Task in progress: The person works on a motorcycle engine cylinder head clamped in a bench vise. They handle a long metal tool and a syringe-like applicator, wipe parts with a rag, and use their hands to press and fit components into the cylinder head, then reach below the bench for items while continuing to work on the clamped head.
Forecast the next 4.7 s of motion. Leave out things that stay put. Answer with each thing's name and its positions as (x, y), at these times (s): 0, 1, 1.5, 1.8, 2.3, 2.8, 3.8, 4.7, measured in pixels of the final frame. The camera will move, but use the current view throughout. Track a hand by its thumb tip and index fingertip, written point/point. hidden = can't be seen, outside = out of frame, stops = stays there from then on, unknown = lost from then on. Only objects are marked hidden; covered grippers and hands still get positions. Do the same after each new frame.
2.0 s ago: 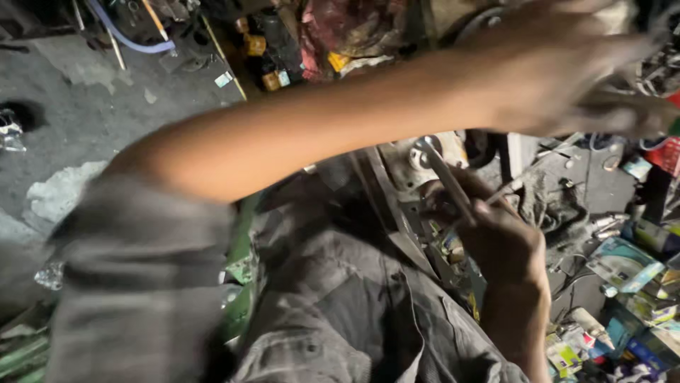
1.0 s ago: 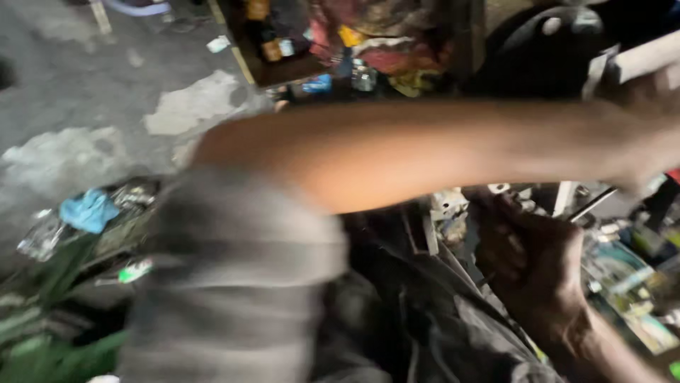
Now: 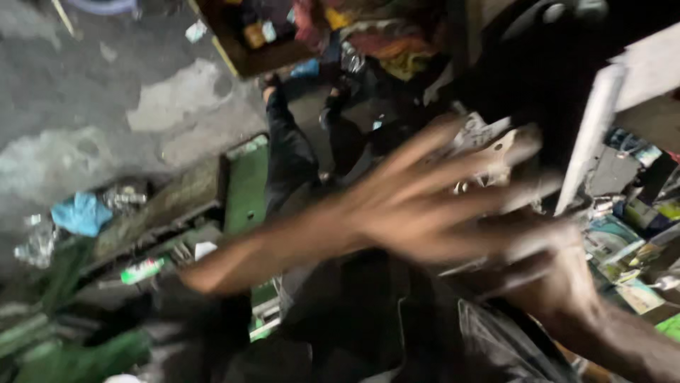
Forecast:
long metal T-handle tool: (499, 271) (466, 220) (504, 223) (493, 224) (504, 262) (524, 242) (491, 197) (476, 293)
left hand: (527, 240)/(546, 233) (425, 249)/(433, 226) (624, 204)/outside (455, 277)/(418, 267) (529, 255)/(556, 207) outside/(678, 127) (322, 215)/(288, 145) (322, 210)/(299, 146)
right hand: (485, 241)/(498, 204) (469, 230)/(480, 175) (517, 219)/(496, 180) (522, 245)/(550, 206) (468, 244)/(486, 217) (534, 303)/(534, 285) (504, 183)/(521, 185) (506, 237)/(535, 229)

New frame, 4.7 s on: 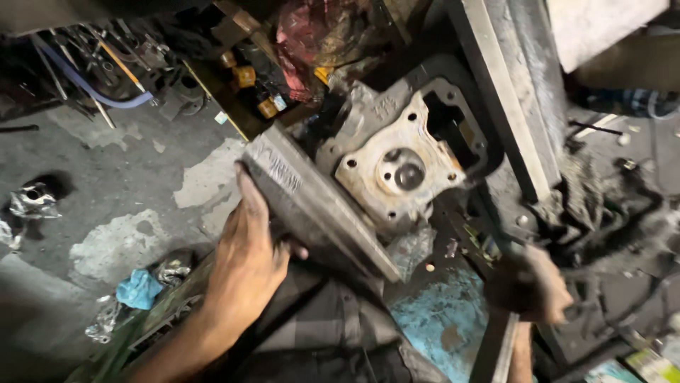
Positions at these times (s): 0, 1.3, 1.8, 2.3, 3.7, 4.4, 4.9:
long metal T-handle tool: (501, 335) (434, 235) (460, 222) (420, 197) (443, 233) (456, 217) (459, 254)
left hand: (291, 243)/(235, 169) (407, 287)/(404, 240) (626, 158)/(629, 80) (365, 306)/(356, 242) (419, 301)/(419, 268) (426, 297)/(401, 278) (417, 290)/(403, 199)
right hand: (525, 253)/(561, 236) (457, 274)/(465, 201) (503, 230)/(479, 182) (431, 218)/(445, 169) (474, 253)/(456, 227) (555, 247)/(539, 198) (450, 258)/(469, 192)

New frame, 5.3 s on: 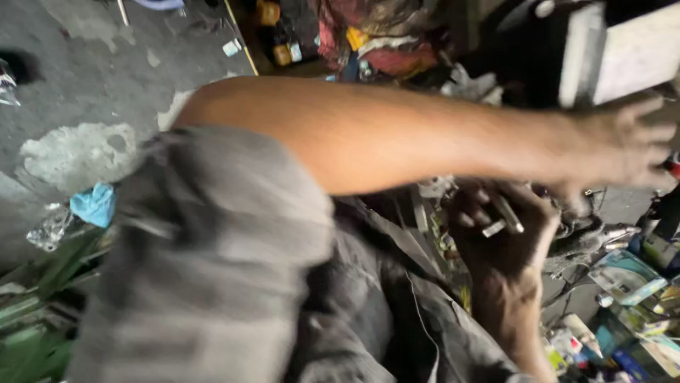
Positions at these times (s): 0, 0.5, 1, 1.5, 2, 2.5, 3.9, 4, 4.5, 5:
long metal T-handle tool: (503, 210) (634, 314) (477, 272) (542, 211) (679, 208) hidden hidden hidden hidden hidden
grey speckled rag: (574, 229) (574, 229) (574, 229) (574, 229) (574, 229) (574, 229) (484, 113) (477, 131) (459, 156) (442, 125)
left hand: (615, 174)/(624, 162) (376, 164)/(378, 155) (461, 293)/(466, 278) (566, 313)/(639, 291) (480, 269)/(512, 251) (467, 263)/(485, 241) (423, 268)/(423, 246) (423, 273)/(422, 250) (390, 256)/(393, 245) (382, 248)/(383, 237)
right hand: (484, 203)/(488, 169) (588, 356)/(602, 334) (489, 302)/(490, 263) (516, 231)/(516, 208) outside outside (464, 164)/(468, 129) (451, 160)/(452, 128) (453, 176)/(438, 156) (453, 170)/(450, 162)

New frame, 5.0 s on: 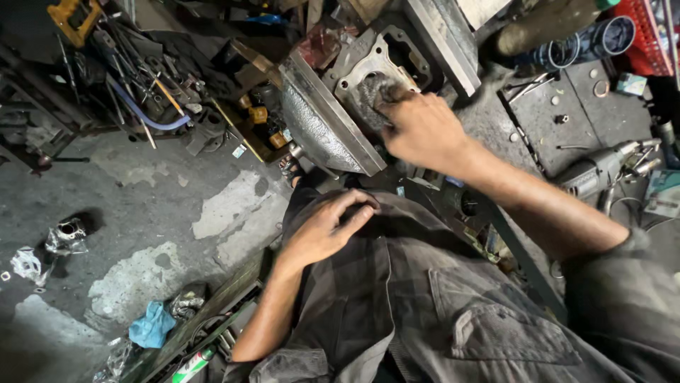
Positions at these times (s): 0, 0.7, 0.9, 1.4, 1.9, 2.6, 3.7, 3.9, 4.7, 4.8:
grey speckled rag: (382, 101) (397, 140) (470, 140) (397, 157) (398, 128) (428, 127) (486, 181) (567, 159) (467, 98) (435, 115)
left hand: (370, 213)/(372, 209) (352, 199)/(356, 194) (243, 198)/(248, 192) (259, 180)/(265, 175) (273, 183)/(277, 179) (263, 219)/(262, 206) (385, 128)/(389, 128) (443, 255)/(431, 202) (403, 192)/(392, 176) (400, 190)/(389, 179)
right hand: (406, 130)/(405, 129) (394, 104)/(390, 71) (481, 118)/(476, 80) (413, 147)/(387, 128) (435, 140)/(399, 123) (429, 79)/(414, 78) (564, 187)/(553, 170) (569, 163)/(565, 140) (478, 61)/(451, 55) (440, 95)/(424, 80)

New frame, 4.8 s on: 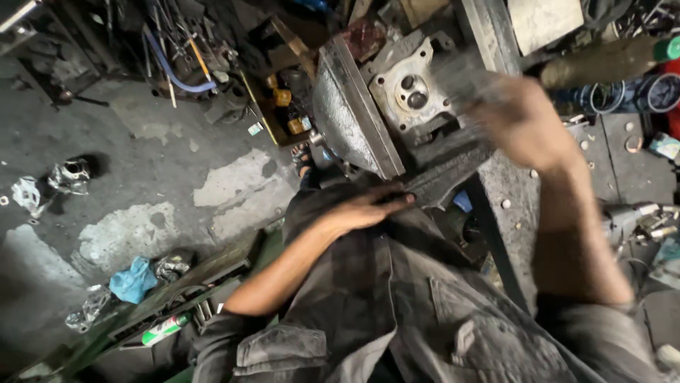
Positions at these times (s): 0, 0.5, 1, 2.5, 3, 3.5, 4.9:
grey speckled rag: (462, 133) (461, 191) (577, 290) (656, 227) stops
left hand: (410, 201)/(400, 187) (406, 184)/(409, 174) (406, 180)/(409, 180) (381, 131)/(381, 126) (394, 134)/(375, 121) unknown
right hand: (475, 113)/(461, 94) (481, 214)/(451, 174) (592, 279)/(602, 257) (394, 114)/(378, 112) (394, 118)/(376, 116) (391, 123)/(369, 123) (397, 121)/(383, 114)

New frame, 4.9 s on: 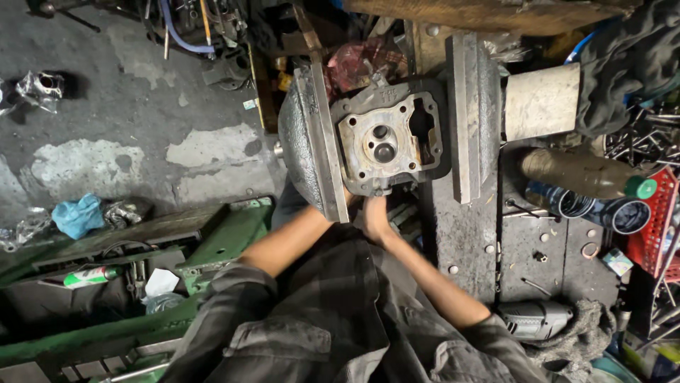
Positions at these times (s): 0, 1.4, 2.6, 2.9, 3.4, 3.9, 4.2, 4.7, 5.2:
right hand: (378, 153)/(369, 140) (349, 182)/(342, 165) (375, 142)/(362, 132) (381, 134)/(368, 128) (382, 129)/(372, 125) (395, 129)/(373, 114) (395, 139)/(387, 125) (398, 141)/(384, 125) (410, 140)/(377, 119)

